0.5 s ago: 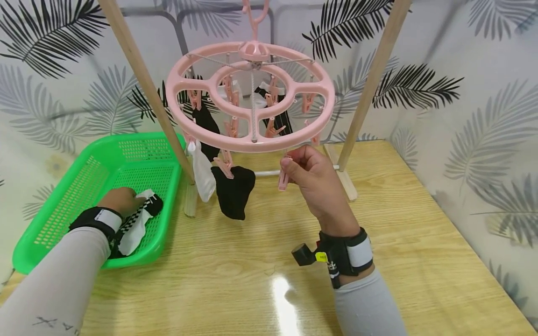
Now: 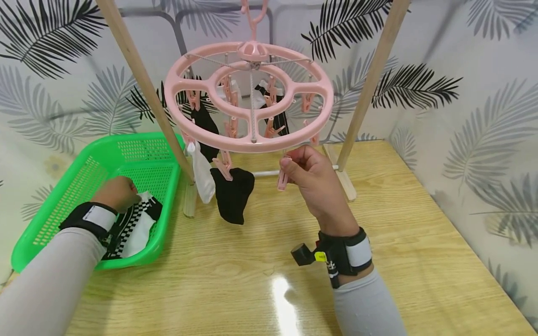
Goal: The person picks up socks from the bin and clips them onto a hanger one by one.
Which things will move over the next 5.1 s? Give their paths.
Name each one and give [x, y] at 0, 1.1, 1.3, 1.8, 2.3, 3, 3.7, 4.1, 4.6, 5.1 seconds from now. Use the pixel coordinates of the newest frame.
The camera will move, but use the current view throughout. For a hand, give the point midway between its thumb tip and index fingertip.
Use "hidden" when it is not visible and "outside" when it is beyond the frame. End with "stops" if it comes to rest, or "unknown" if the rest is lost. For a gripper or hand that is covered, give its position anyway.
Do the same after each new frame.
black and white checkered sock: [137, 224] [159, 173] [179, 181] [235, 207] [270, 216] [276, 209] [276, 212] [277, 211] [277, 203] [292, 182]
left hand: [150, 196] [162, 156] [177, 162] [237, 190] [274, 200] [275, 188] [277, 184] [277, 183] [272, 179] [272, 185]
right hand: [282, 160] [283, 160] [284, 160] [285, 159] [287, 158] [284, 160] [283, 160] [281, 161] [284, 155] [296, 146]

